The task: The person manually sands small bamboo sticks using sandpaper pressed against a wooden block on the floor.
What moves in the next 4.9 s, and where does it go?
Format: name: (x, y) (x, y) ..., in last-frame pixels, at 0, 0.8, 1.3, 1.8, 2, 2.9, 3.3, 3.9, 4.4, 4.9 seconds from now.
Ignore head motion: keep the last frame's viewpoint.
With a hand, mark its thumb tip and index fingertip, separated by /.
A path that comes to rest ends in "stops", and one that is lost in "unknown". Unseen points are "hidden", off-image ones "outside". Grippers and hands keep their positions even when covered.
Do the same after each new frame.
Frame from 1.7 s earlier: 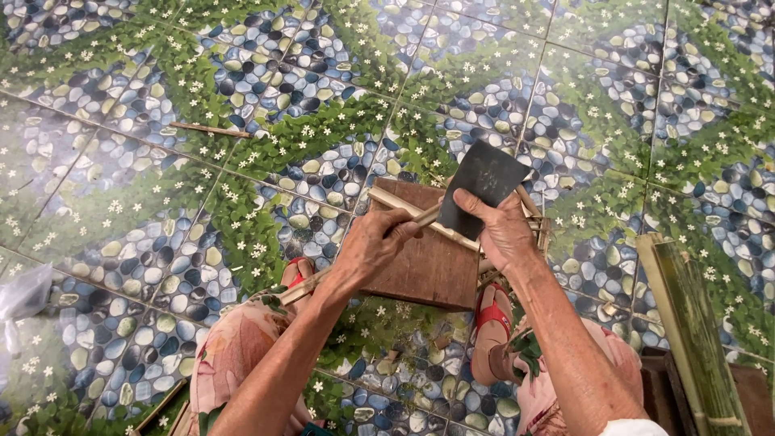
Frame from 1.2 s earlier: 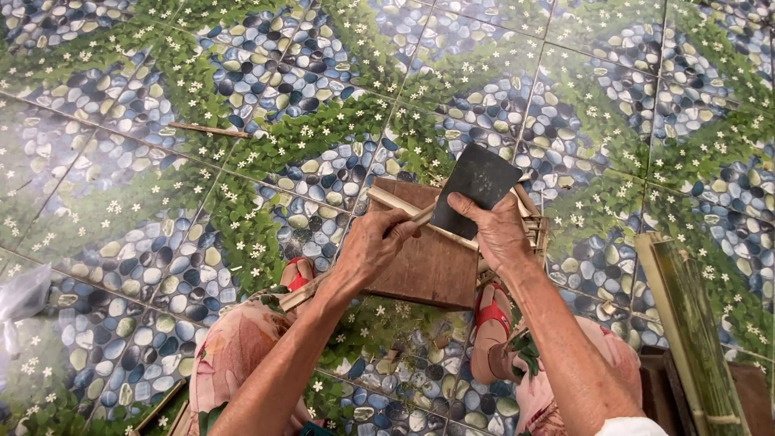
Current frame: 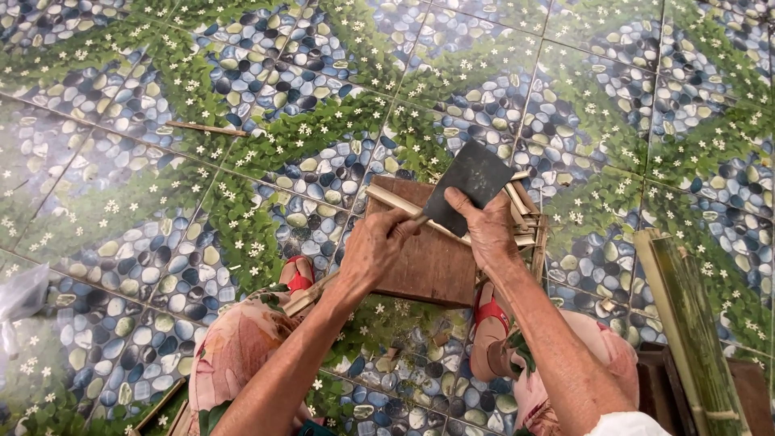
dark gray sandpaper sheet: (470, 187) (473, 182) (470, 184) (471, 184) (475, 182) (485, 181) (406, 246) (398, 262) (418, 240) (419, 234)
flat bamboo stick: (357, 260) (359, 257) (355, 260) (362, 261) (363, 259) (384, 234) (368, 213) (370, 234) (401, 222) (403, 216)
left hand: (417, 219)/(420, 226) (420, 219)/(422, 226) (417, 219)/(421, 225) (423, 223)/(424, 226) (423, 221)/(424, 224) (395, 190)/(408, 198) (350, 169)/(373, 159) (316, 154)/(343, 158) (338, 163)/(362, 164) (372, 179)/(385, 168)
right hand: (449, 188)/(457, 183) (450, 186)/(462, 176) (448, 188)/(460, 178) (450, 182)/(460, 178) (455, 183)/(463, 177) (465, 175)/(473, 165) (394, 264)/(392, 238) (375, 270)/(387, 269) (403, 245)/(408, 239) (405, 240)/(410, 226)

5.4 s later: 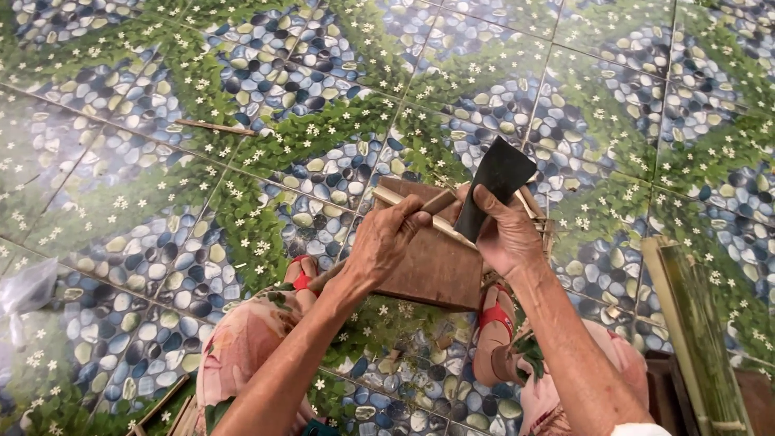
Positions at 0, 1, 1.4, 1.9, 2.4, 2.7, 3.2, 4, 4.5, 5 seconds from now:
dark gray sandpaper sheet: (494, 184) (485, 191) (484, 192) stops
flat bamboo stick: (381, 240) (375, 252) (376, 255) (375, 254) (374, 257) (377, 253) (376, 255) stops
left hand: (425, 211)/(426, 227) (431, 222)/(429, 247) (431, 222)/(430, 245) (431, 220)/(428, 243) (429, 224)/(428, 247) (424, 216)/(424, 242) (426, 219)/(426, 243) (424, 214)/(421, 241) (426, 214)/(419, 241) (432, 222)/(430, 241)
right hand: (476, 191)/(480, 185) (453, 196)/(446, 191) (453, 196)/(447, 191) (447, 198)/(445, 188) (446, 200)/(443, 192) (446, 195)/(443, 190) (443, 195)/(445, 189) stops

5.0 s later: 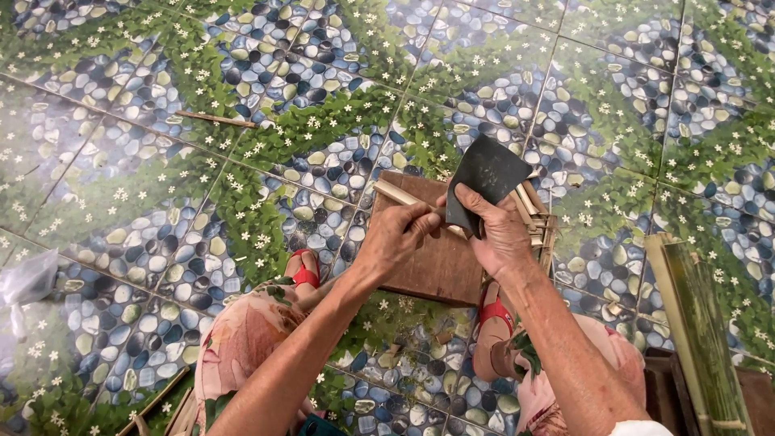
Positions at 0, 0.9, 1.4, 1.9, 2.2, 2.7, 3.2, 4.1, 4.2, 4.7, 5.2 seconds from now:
dark gray sandpaper sheet: (486, 182) (481, 183) (483, 181) (482, 181) (481, 181) (481, 188) (395, 256) (429, 225) (435, 225) (421, 232) (430, 230)
flat bamboo stick: (375, 252) (374, 256) (377, 252) (378, 247) (378, 250) (390, 232) (381, 226) (393, 209) (392, 211) (399, 210) (390, 218)
left hand: (437, 215)/(434, 235) (436, 218)/(434, 236) (435, 211)/(433, 233) (432, 204)/(424, 232) (434, 209)/(427, 235) (395, 171)/(409, 172) (332, 151)/(347, 150) (314, 144)/(326, 136) (313, 143)/(326, 135) (338, 148)/(338, 137) (309, 141)/(329, 140)
right hand: (451, 184)/(455, 179) (453, 190)/(458, 181) (451, 182)/(458, 178) (454, 185)/(455, 178) (455, 185)/(457, 179) (457, 192)/(461, 179) (390, 267)/(394, 263) (406, 235)/(409, 220) (410, 226)/(407, 215) (409, 242)/(415, 225) (413, 238)/(412, 226)

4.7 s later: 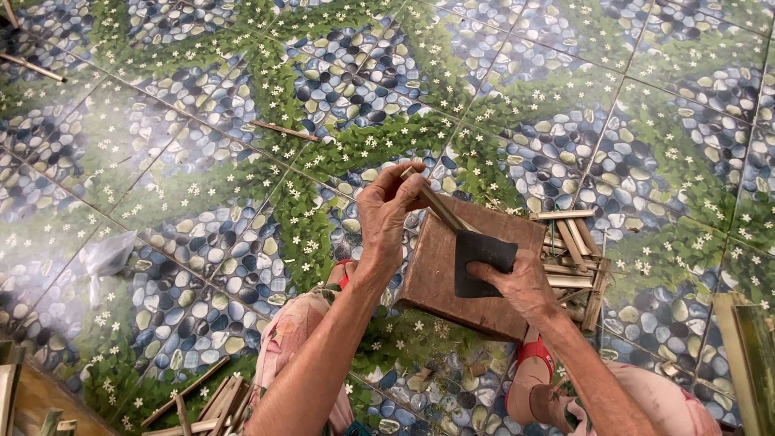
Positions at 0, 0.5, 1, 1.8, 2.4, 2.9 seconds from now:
dark gray sandpaper sheet: (483, 263) (493, 262) (485, 262) (478, 265) (612, 219) (593, 225)
flat bamboo stick: (467, 237) (458, 244) (469, 253) (473, 271) (546, 225) (542, 222)
left hand: (419, 175)/(419, 165) (394, 167)/(410, 168) (429, 178)/(442, 177) (453, 200)/(465, 193) (479, 233)/(474, 213) (475, 217)/(479, 200)
right hand: (470, 271)/(477, 256) (476, 268)/(475, 256) (472, 269)/(469, 266) (461, 271)/(463, 255) (597, 212)/(609, 210) (581, 217)/(590, 220)

